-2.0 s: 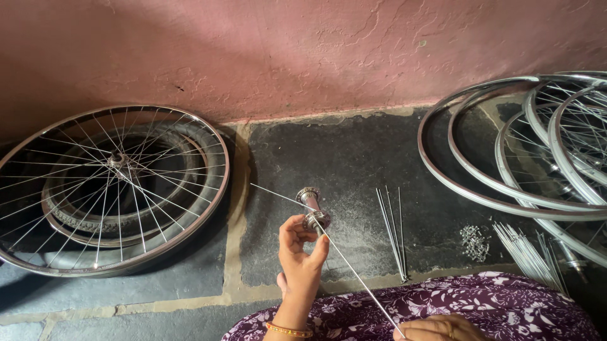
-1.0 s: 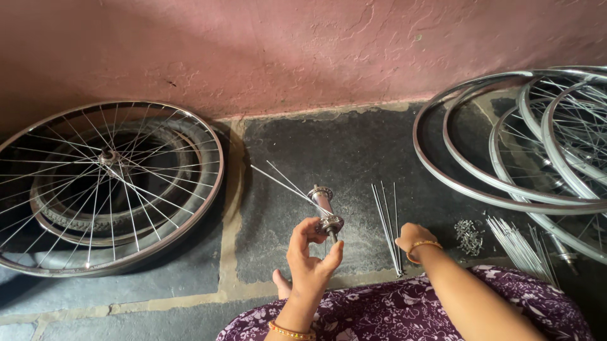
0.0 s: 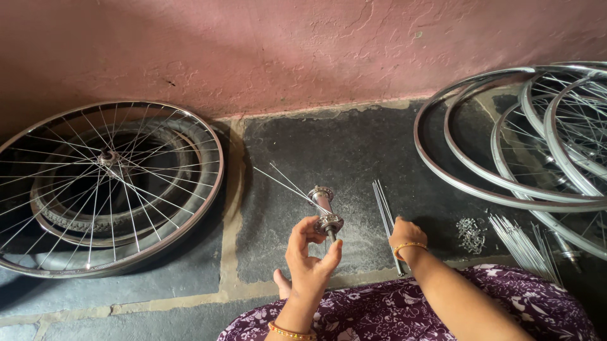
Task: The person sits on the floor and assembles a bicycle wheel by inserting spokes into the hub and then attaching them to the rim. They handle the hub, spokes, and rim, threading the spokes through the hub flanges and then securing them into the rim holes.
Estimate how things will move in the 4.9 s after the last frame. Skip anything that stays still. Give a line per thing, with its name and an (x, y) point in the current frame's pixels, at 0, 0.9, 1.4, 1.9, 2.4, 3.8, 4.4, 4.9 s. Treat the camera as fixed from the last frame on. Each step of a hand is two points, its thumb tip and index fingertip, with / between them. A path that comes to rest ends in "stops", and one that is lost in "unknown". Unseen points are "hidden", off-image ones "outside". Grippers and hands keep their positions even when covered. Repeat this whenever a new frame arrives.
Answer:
chrome wheel hub: (325, 209) (323, 210) (326, 211) (328, 213) (338, 214) (357, 224) (362, 206) (359, 209)
thin steel spoke: (389, 224) (422, 225) (365, 281) (370, 276) (352, 248) hidden hidden hidden
left hand: (340, 244)/(317, 219) (338, 240)/(293, 209) (345, 243)/(299, 209) (347, 245)/(302, 211) (357, 252)/(318, 215) (367, 264)/(338, 219) (364, 250)/(341, 219) (359, 243)/(347, 217)
right hand: (396, 231)/(397, 225) (416, 267)/(415, 257) (410, 340)/(408, 324) (419, 338)/(416, 317) (360, 267)/(353, 249) (377, 214)/(358, 223) (376, 200)/(363, 190) (375, 203)/(359, 188)

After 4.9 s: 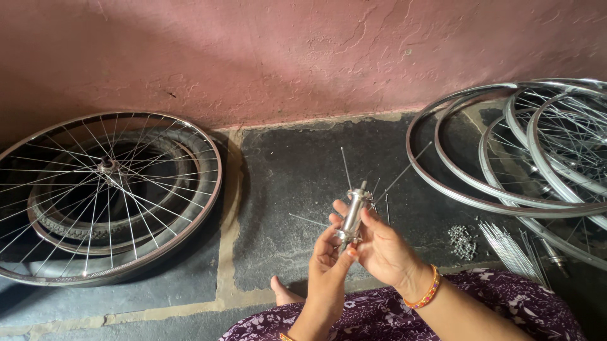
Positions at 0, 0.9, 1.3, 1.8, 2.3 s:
chrome wheel hub: (353, 216) (340, 211) (341, 212) (338, 216) (317, 210)
left hand: (353, 249)/(342, 224) (345, 247)/(328, 220) (344, 248)/(328, 219) (340, 248)/(325, 223) (321, 242)/(308, 220)
right hand: (368, 210)/(352, 196) (352, 217)/(339, 213) (352, 219)/(339, 211) (354, 221)/(341, 217) (360, 221)/(353, 213)

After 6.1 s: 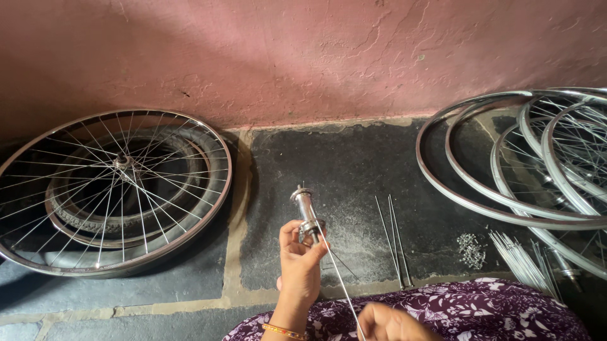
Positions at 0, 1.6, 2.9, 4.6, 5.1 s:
chrome wheel hub: (306, 210) (326, 219) (313, 211) (320, 213) (319, 213)
thin steel spoke: hidden (393, 241) (352, 286) hidden hidden
left hand: (327, 245)/(304, 223) (337, 247)/(320, 226) (336, 247)/(313, 222) stops

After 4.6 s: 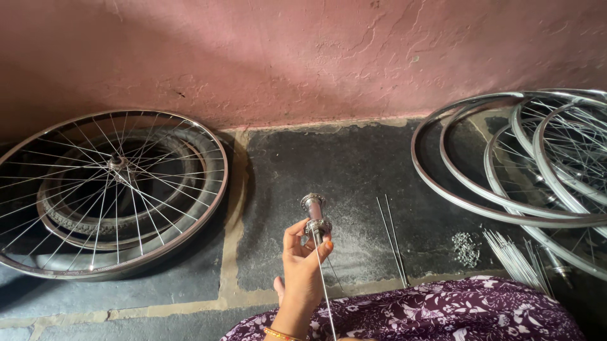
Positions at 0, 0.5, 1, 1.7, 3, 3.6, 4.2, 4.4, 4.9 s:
chrome wheel hub: (315, 213) (314, 213) (318, 214) (332, 217) (374, 235) (371, 259) (366, 259) (373, 260) (375, 260)
thin steel spoke: hidden hidden (334, 284) (344, 205) hidden hidden hidden hidden hidden
left hand: (331, 244)/(311, 221) (333, 247)/(311, 222) (338, 251)/(316, 224) (347, 259)/(328, 230) (388, 283)/(385, 248) (374, 305)/(375, 263) (366, 283)/(360, 255) stops

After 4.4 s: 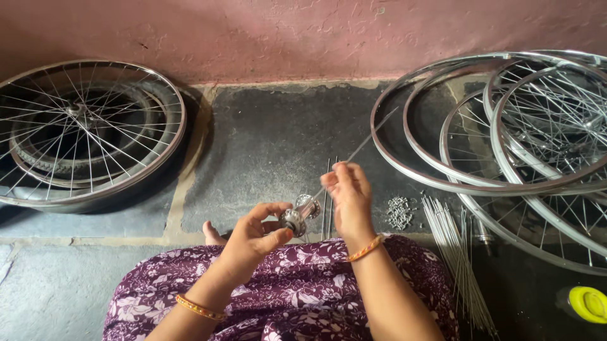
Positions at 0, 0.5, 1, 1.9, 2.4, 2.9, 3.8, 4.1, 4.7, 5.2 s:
chrome wheel hub: (300, 214) (304, 214) (284, 222) (257, 244) (269, 248) (263, 241) (294, 179) (310, 147) (327, 178) (362, 172)
bare chrome wheel rim: (491, 123) (491, 123) (491, 123) (497, 126) (448, 115) (372, 63) (254, 147) (251, 146) (257, 145) (268, 140)
left hand: (289, 234)/(291, 208) (292, 236)/(293, 210) (289, 229)/(285, 211) (244, 252)/(244, 245) (257, 263)/(265, 258) (241, 245)/(250, 236) (276, 142)/(286, 125) (322, 119)/(330, 115) (338, 160)/(350, 163) (291, 96)/(328, 104)
right hand: (340, 169)/(335, 169) (337, 173)/(328, 172) (310, 208)/(304, 207) (468, 172)/(474, 185) (458, 145)/(473, 151) (355, 132)/(372, 140) (271, 232)/(304, 170) (278, 229)/(316, 174) (382, 157)/(379, 136) (400, 161)/(415, 141)

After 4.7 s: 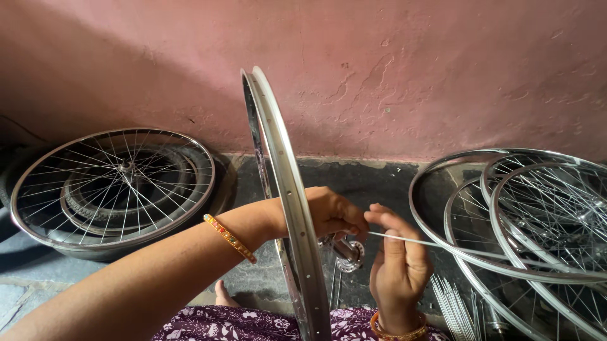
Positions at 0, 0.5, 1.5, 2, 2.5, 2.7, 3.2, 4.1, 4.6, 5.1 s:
chrome wheel hub: (342, 248) (374, 245) (398, 260) (408, 266) (397, 258) (398, 258) (356, 282) (288, 271) (278, 258) (271, 248)
bare chrome wheel rim: (285, 213) (294, 210) (279, 213) (276, 207) (274, 203) (276, 203) (281, 205) (279, 177) (253, 193) (266, 188)
left hand: (353, 233)/(363, 236) (319, 179)/(347, 186) (286, 267)/(261, 215) (286, 242)/(271, 194) (284, 237)/(272, 197) (284, 240)/(271, 195) (290, 250)/(290, 207) (293, 192)/(289, 184) (262, 155)/(253, 154) (281, 164)/(275, 159)
right hand: (391, 233)/(388, 215) (407, 239)/(419, 222) (366, 228)/(360, 213) (368, 221)/(359, 205) (353, 224)/(343, 211) (351, 225)/(343, 211) (312, 241)/(304, 224) (411, 225)/(409, 214) (408, 275)/(407, 275) (406, 275)/(406, 274)

